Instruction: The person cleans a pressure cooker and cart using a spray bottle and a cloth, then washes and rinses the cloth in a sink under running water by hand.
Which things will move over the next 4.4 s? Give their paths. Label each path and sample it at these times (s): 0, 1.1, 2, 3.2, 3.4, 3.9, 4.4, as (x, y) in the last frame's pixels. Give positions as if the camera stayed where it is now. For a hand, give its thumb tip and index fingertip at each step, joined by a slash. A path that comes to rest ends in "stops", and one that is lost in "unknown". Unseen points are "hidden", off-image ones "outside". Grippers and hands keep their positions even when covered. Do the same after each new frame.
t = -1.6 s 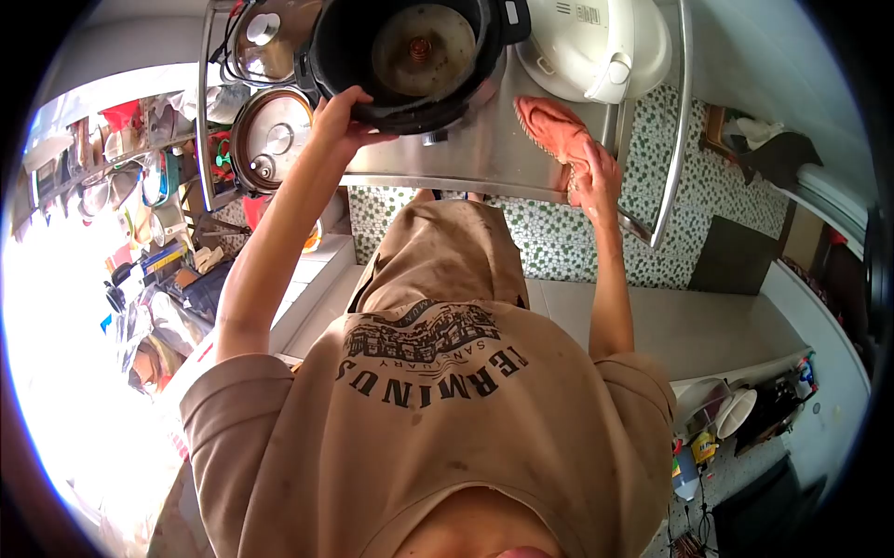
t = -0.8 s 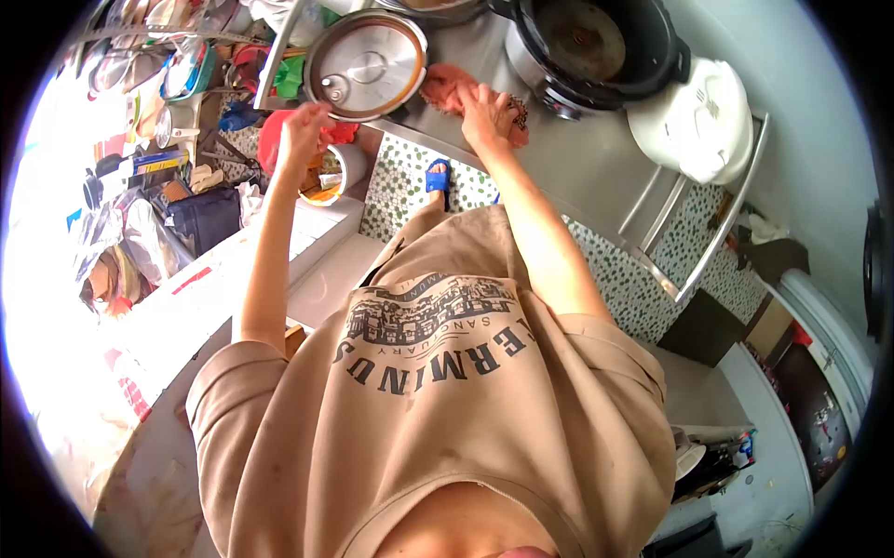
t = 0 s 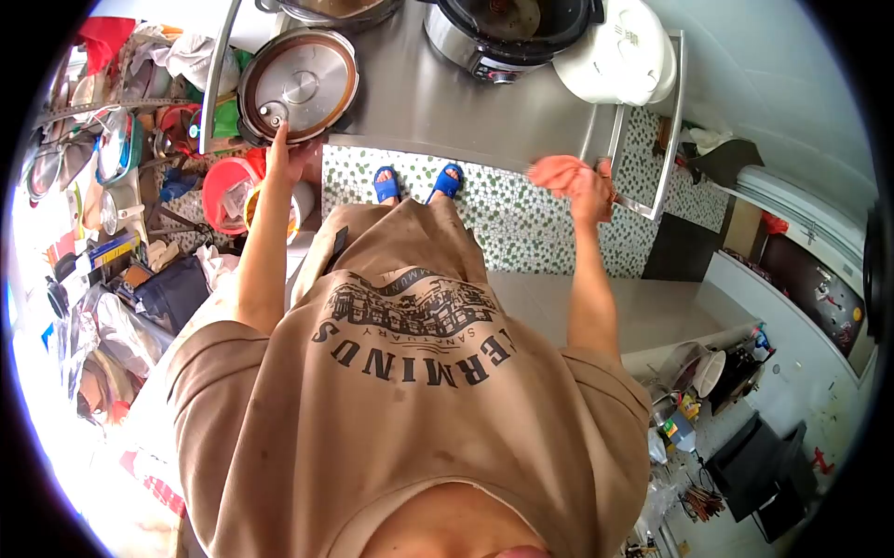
orange cloth: (570, 179) (505, 162) (600, 156) (468, 131) (469, 126) (480, 133) (495, 142)
pressure cooker lid: (299, 86) (337, 81) (310, 84) (313, 85) (310, 104) (528, 186) (644, 417)
left hand: (285, 126)/(297, 128) (325, 116)/(337, 120) (265, 188)/(273, 189) (285, 134)/(283, 127) (278, 151)/(279, 146) (436, 183)/(448, 158) (658, 327)/(654, 313)
right hand: (577, 173)/(577, 173) (504, 170)/(496, 171) (574, 143)/(593, 131) (458, 142)/(445, 129) (479, 135)/(469, 116) (501, 206)/(497, 183) (619, 444)/(623, 431)

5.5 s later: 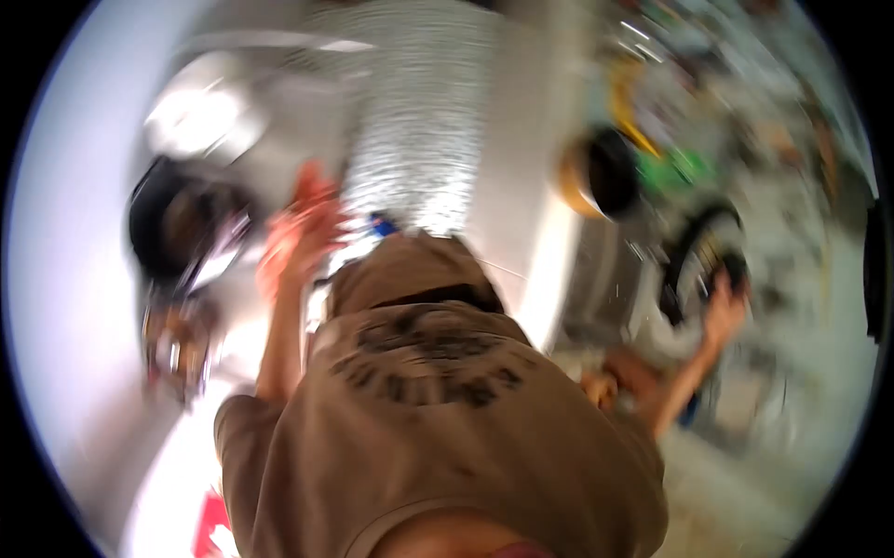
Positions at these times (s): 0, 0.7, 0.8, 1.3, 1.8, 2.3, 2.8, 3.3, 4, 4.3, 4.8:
pressure cooker lid: (701, 265) (480, 150) (397, 158) (285, 322) (277, 320) (277, 312) stops
left hand: (385, 203)/(397, 191) (299, 287)/(306, 276) (295, 308)/(303, 295) (276, 350)/(269, 346) (256, 350)/(256, 348) (269, 319)/(256, 311) (412, 183)/(411, 173) (495, 38)/(497, 37) outside outside outside
right hand: (739, 325)/(746, 326) (476, 137)/(484, 102) (393, 156)/(392, 115) (273, 323)/(258, 297) (282, 333)/(268, 320) (525, 220)/(518, 215) (604, 218)/(592, 226) (612, 101)/(615, 99) outside outside outside

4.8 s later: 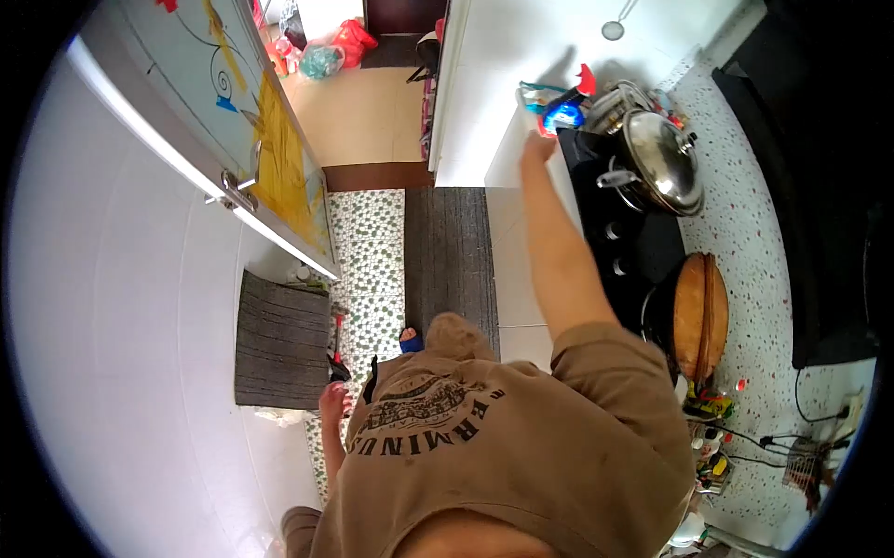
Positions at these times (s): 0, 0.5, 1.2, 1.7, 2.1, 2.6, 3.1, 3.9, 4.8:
blue spray bottle with red trigger: (564, 110) (564, 110) (340, 438) outside outside outside outside outside outside
left hand: (341, 389)/(342, 384) (420, 471)/(425, 472) (409, 471)/(378, 497) outside outside outside outside outside outside
right hand: (530, 131)/(545, 136) (522, 98)/(538, 87) (324, 460)/(299, 454) outside outside outside outside stops

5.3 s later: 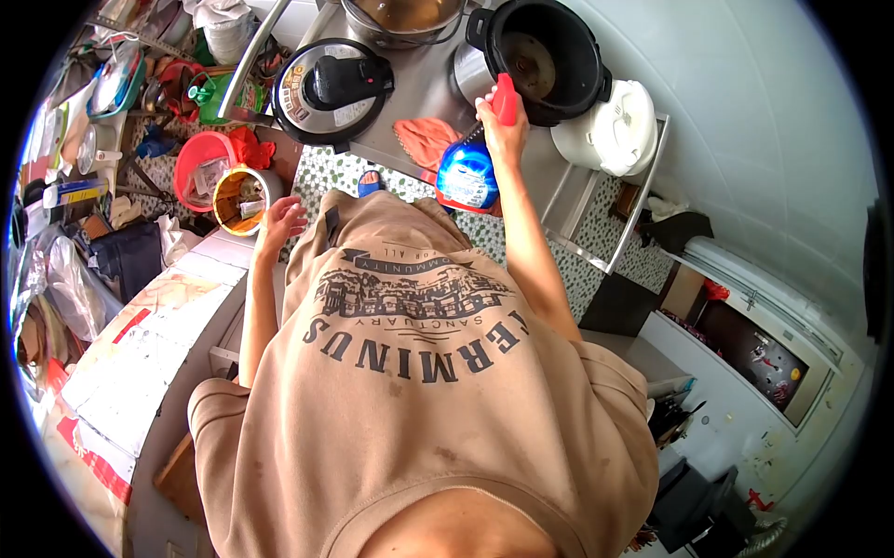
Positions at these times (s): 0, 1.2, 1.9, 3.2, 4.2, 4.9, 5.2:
black and silver pressure cooker body: (535, 61) (535, 61) (535, 61) (530, 71) (522, 101) stops
blue spray bottle with red trigger: (474, 162) (467, 118) (474, 136) (558, 201) (534, 243) (543, 240) (547, 240)
left hand: (295, 205)/(300, 199) (291, 210)/(295, 205) (332, 170)/(337, 164) (547, 103)/(555, 100) (462, 163)/(478, 156) (401, 210)/(409, 199) (394, 218)/(404, 206)
right hand: (478, 102)/(492, 91) (473, 43)/(485, 41) (469, 63)/(479, 61) (576, 149)/(581, 137) (526, 197)/(534, 179) (545, 188)/(551, 173) (555, 182)/(557, 167)

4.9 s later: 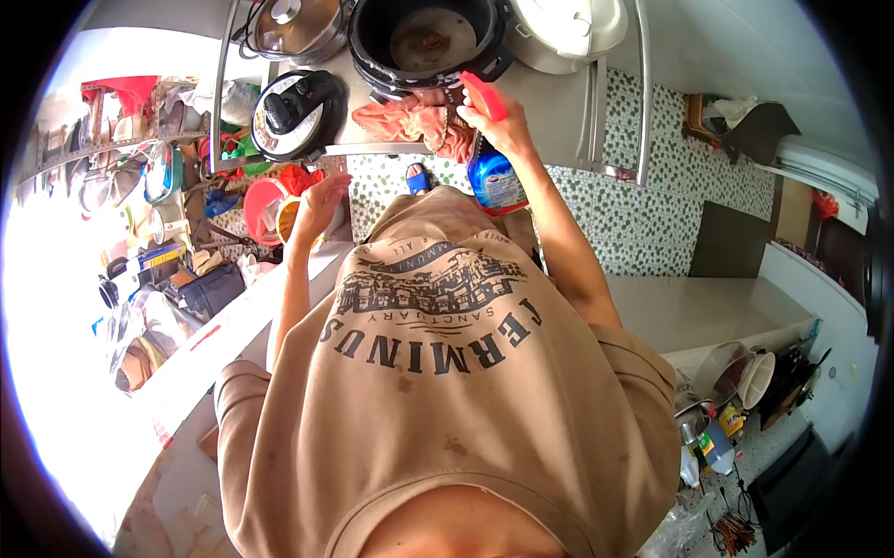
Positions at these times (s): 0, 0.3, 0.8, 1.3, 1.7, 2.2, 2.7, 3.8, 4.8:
blue spray bottle with red trigger: (494, 167) (501, 165) (538, 138) (554, 118) (558, 105) (557, 78) (537, 51) (514, 20) (451, 17)
left hand: (340, 191)/(347, 179) (340, 200)/(348, 186) (344, 215)/(351, 204) (350, 226)/(356, 215) (357, 229)/(362, 218) (442, 80)/(442, 50) (404, 125)/(407, 109) (338, 203)/(341, 193) (317, 228)/(320, 218)
right hand: (462, 109)/(466, 91) (470, 98)/(473, 82) (506, 68)/(505, 55) (514, 50)/(514, 42) (516, 34)/(518, 28) (504, 7)/(507, 3) outside outside outside

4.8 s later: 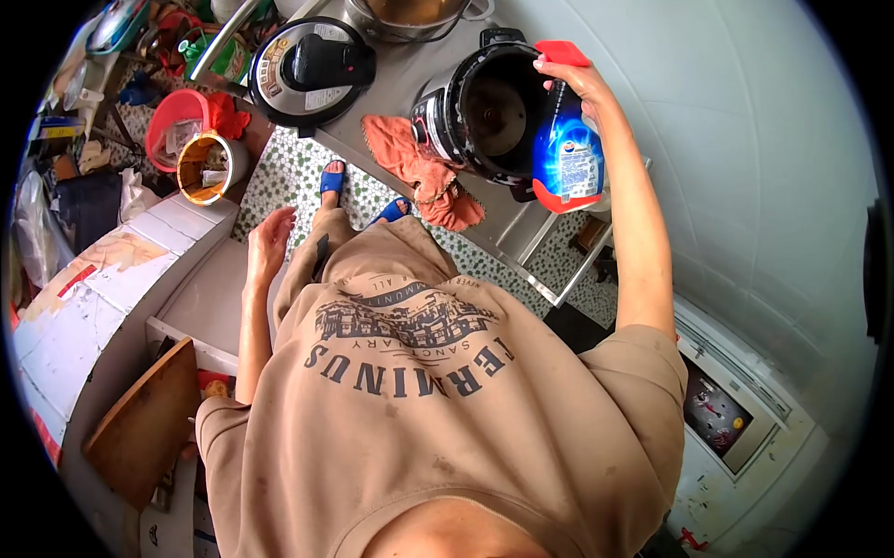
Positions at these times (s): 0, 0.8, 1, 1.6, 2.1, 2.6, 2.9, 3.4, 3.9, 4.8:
blue spray bottle with red trigger: (567, 151) (525, 175) (520, 186) (507, 202) (513, 227) (521, 264) (530, 271) (546, 253) (577, 209) (514, 175)
left hand: (285, 222)/(290, 210) (283, 213)/(286, 203) (283, 213)/(287, 203) (293, 218)/(297, 207) (298, 221)/(302, 211) (311, 223)/(316, 212) (319, 226)/(323, 215) (326, 237)/(329, 227) (318, 245)/(320, 233) (300, 246)/(303, 235)
right hand: (538, 63)/(542, 61) (508, 77)/(513, 74) (488, 97)/(494, 90) (477, 117)/(483, 109) (481, 155)/(486, 144) (495, 198)/(500, 183) (514, 209)/(521, 194) (547, 189)/(552, 178) (563, 134)/(568, 129) (525, 82)/(524, 82)

